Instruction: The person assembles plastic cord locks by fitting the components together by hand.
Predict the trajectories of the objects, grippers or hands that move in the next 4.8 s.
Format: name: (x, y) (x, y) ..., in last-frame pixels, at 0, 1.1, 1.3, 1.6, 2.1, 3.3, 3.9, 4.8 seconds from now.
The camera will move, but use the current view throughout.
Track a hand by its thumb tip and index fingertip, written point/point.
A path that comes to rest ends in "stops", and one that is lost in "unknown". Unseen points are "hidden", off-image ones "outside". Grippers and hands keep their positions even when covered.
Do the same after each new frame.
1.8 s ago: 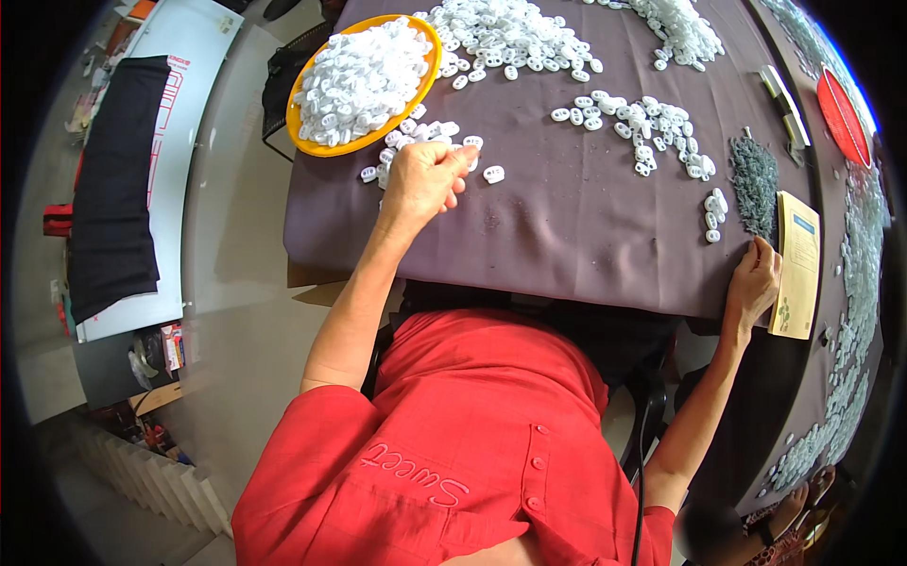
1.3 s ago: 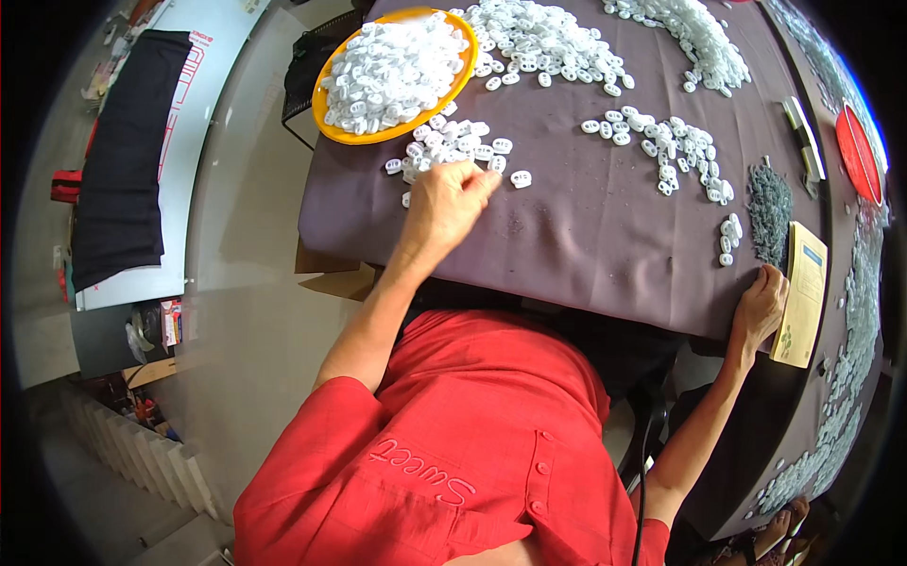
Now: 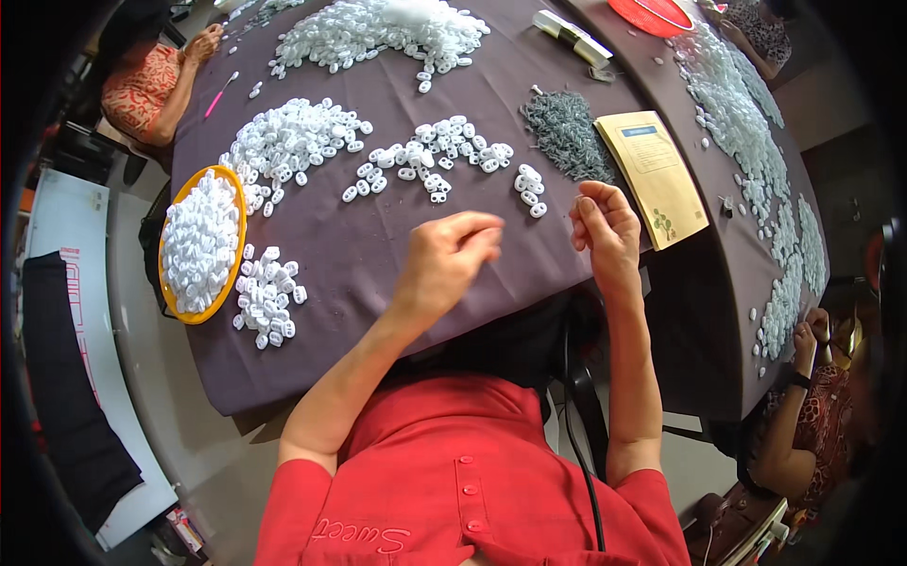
left hand: (493, 234)/(496, 226) (538, 221)/(539, 227) (541, 220)/(543, 225) (539, 221)/(540, 229) (535, 216)/(536, 223) (537, 222)/(540, 229) (534, 221)/(533, 225) (522, 229)/(523, 222)
right hand: (586, 196)/(582, 187) (551, 218)/(543, 219) (552, 216)/(543, 220) (554, 219)/(545, 225) (543, 225)/(537, 222) (547, 220)/(543, 216) (544, 225)/(538, 224) (538, 229)/(534, 235)

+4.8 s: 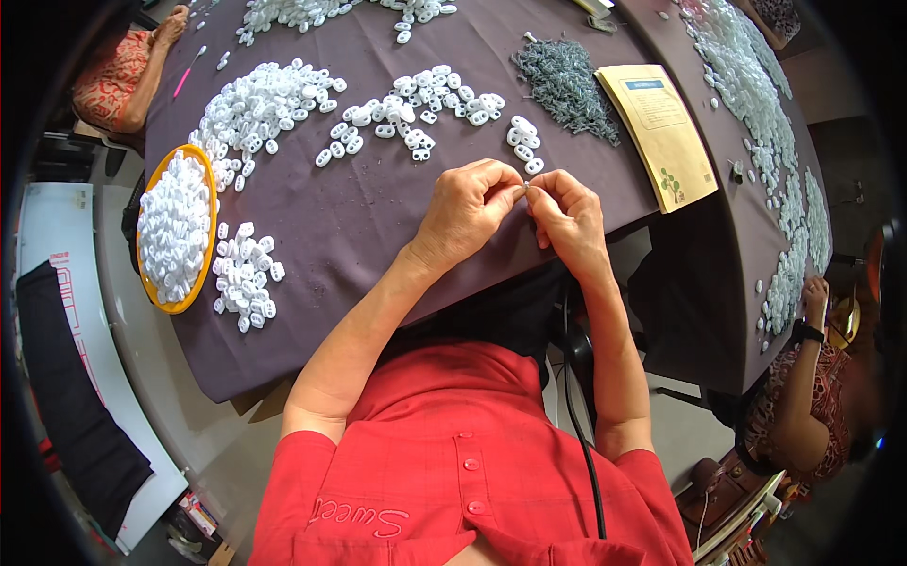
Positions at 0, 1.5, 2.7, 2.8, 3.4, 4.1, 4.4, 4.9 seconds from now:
left hand: (515, 188)/(516, 180) (515, 178)/(513, 188) (509, 169)/(513, 182) (509, 169)/(513, 182) (515, 181)/(515, 183) (512, 173)/(514, 183) (509, 167)/(517, 179) (440, 152)/(437, 149)
right hand: (533, 188)/(529, 195) (527, 187)/(523, 190) (521, 181)/(518, 173) (521, 179)/(518, 173) (523, 180)/(521, 175) (588, 141)/(592, 134) (519, 190)/(516, 177) (516, 180)/(513, 181)

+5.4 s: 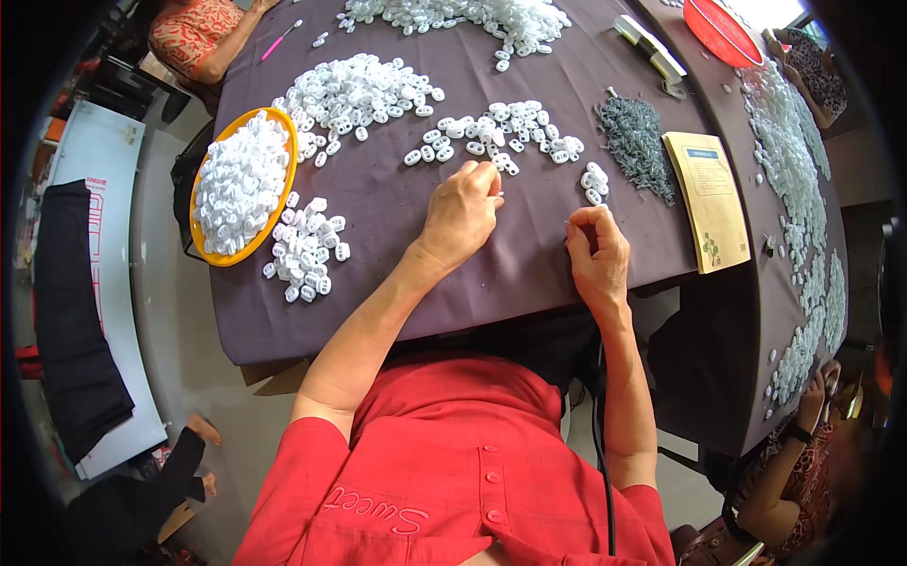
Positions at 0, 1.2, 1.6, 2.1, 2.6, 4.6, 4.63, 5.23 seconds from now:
white cord lock housing: hidden hidden hidden hidden (522, 159) (511, 214) stops
white cord lock plunger: (497, 194) (506, 236) (509, 238) (509, 232) (498, 216) hidden hidden hidden
left hand: (499, 194)/(492, 186) (506, 223)/(510, 218) (508, 224)/(513, 223) (509, 223)/(513, 222) (498, 215)/(501, 206) (502, 211)/(506, 213) (504, 212)/(507, 213) (508, 209)/(513, 210)
right hand: (573, 226)/(576, 222) (520, 234)/(523, 225) (523, 234)/(522, 230) (524, 234)/(519, 231) (523, 165)/(515, 152) (518, 217)/(516, 207) stops

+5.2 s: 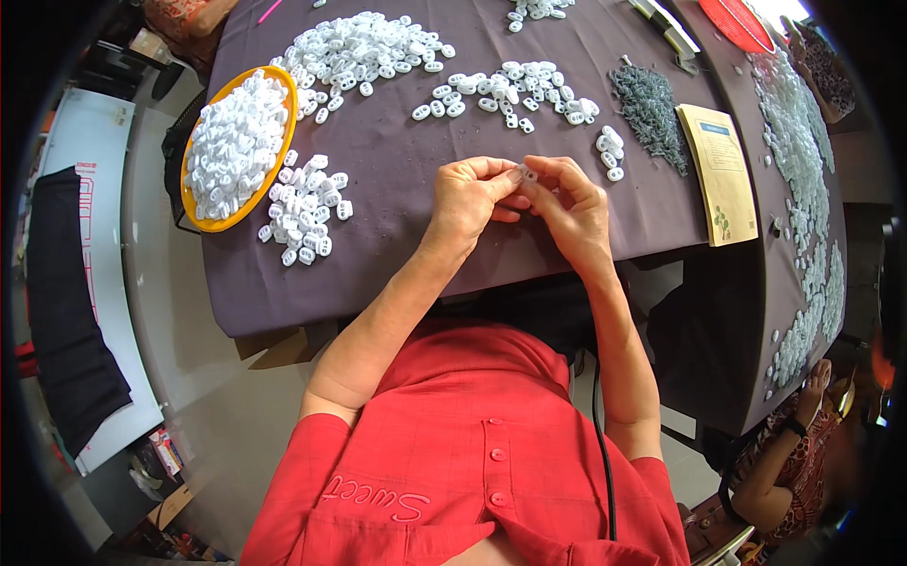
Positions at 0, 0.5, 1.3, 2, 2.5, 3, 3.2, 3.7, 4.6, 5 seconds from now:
white cord lock housing: (527, 174) (529, 181) (529, 187) (528, 185) (530, 181) (525, 186) (525, 187) (525, 183) (367, 198) (367, 199)
left hand: (520, 169)/(525, 171) (521, 163)/(528, 173) (521, 170)/(527, 178) (519, 169)/(525, 180) (518, 169)/(523, 181) (515, 172)/(521, 183) (514, 175)/(520, 185) (514, 170)/(522, 182) (362, 182)/(344, 197) (516, 193)/(499, 196)
right hand: (530, 183)/(528, 164) (530, 189)/(525, 162) (524, 191)/(527, 170) (526, 191)/(525, 168) (522, 193)/(526, 166) (521, 191)/(522, 174) (523, 190)/(522, 176) (524, 194)/(526, 167) (655, 165)/(656, 163) (618, 162)/(621, 162)

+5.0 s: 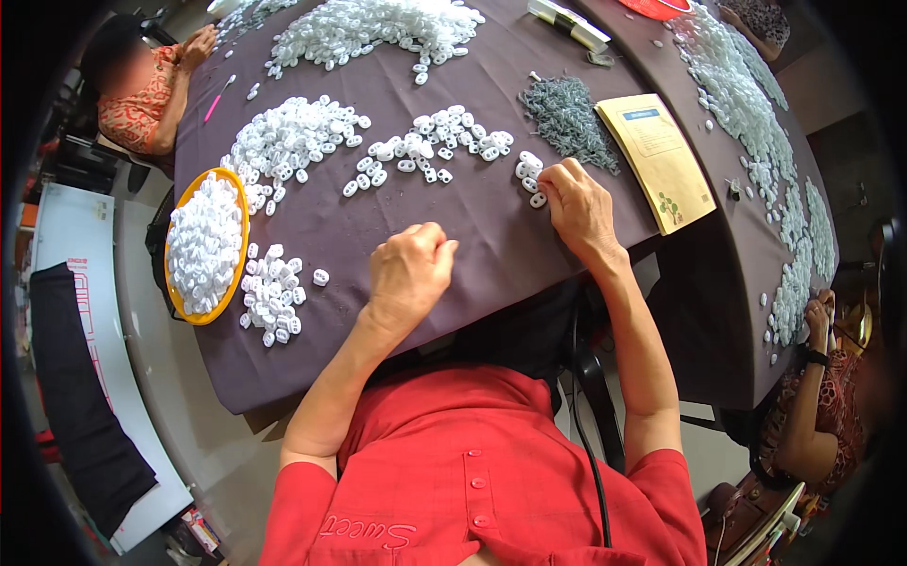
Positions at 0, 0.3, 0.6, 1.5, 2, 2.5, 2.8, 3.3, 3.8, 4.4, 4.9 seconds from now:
white cord lock housing: (537, 200) (537, 200) (537, 200) (537, 200) (537, 200) (537, 200) (537, 200) (525, 206) (491, 225) (475, 231) (467, 233)
white cord lock plunger: (445, 175) (445, 175) (447, 175) (450, 232) (456, 235) (463, 238) (455, 236) (460, 233) (462, 233) (463, 235) hidden
left hand: (449, 243)/(435, 249) (459, 215)/(445, 223) (446, 176)/(441, 168) (448, 229)/(450, 222) (454, 229)/(458, 226) (459, 233)/(462, 230) stops
right hand: (545, 183)/(549, 181) (545, 183)/(547, 180) (564, 188)/(562, 185) (472, 236)/(470, 224) (472, 238)/(470, 226) (471, 237)/(469, 226) (475, 238)/(475, 226) (529, 206)/(540, 199) (500, 227)/(495, 215) (487, 224)/(476, 213) (480, 231)/(475, 216)

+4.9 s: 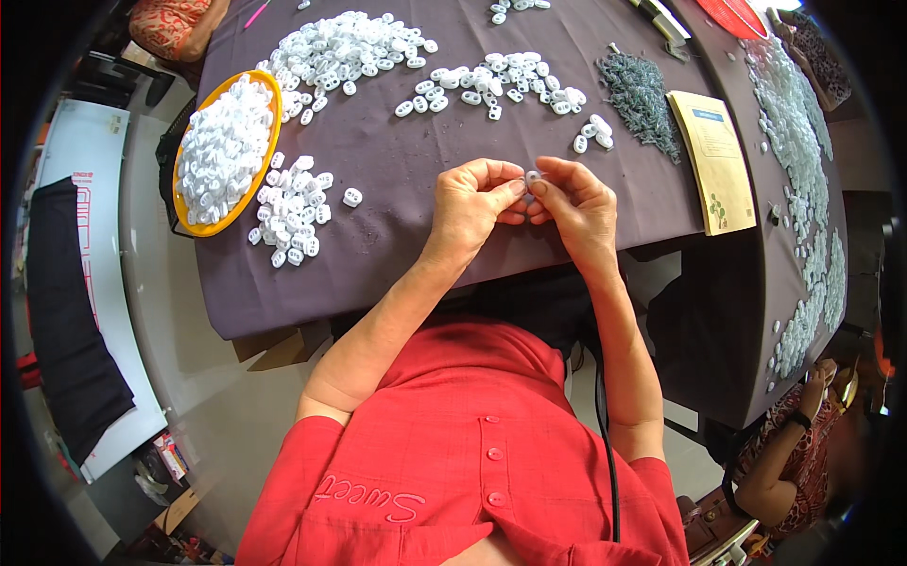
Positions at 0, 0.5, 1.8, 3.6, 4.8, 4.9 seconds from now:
white cord lock housing: (533, 178) (526, 180) (531, 186) (526, 192) stops
left hand: (522, 178)/(523, 175) (525, 183)/(524, 184) (517, 173)/(521, 170) (517, 179)/(521, 180) (504, 181)/(507, 187) (504, 177)/(506, 182)
right hand: (537, 181)/(534, 165) (534, 183)/(530, 170) (524, 196)/(525, 168) (526, 202)/(524, 180) (518, 197)/(517, 184) (519, 198)/(520, 181)

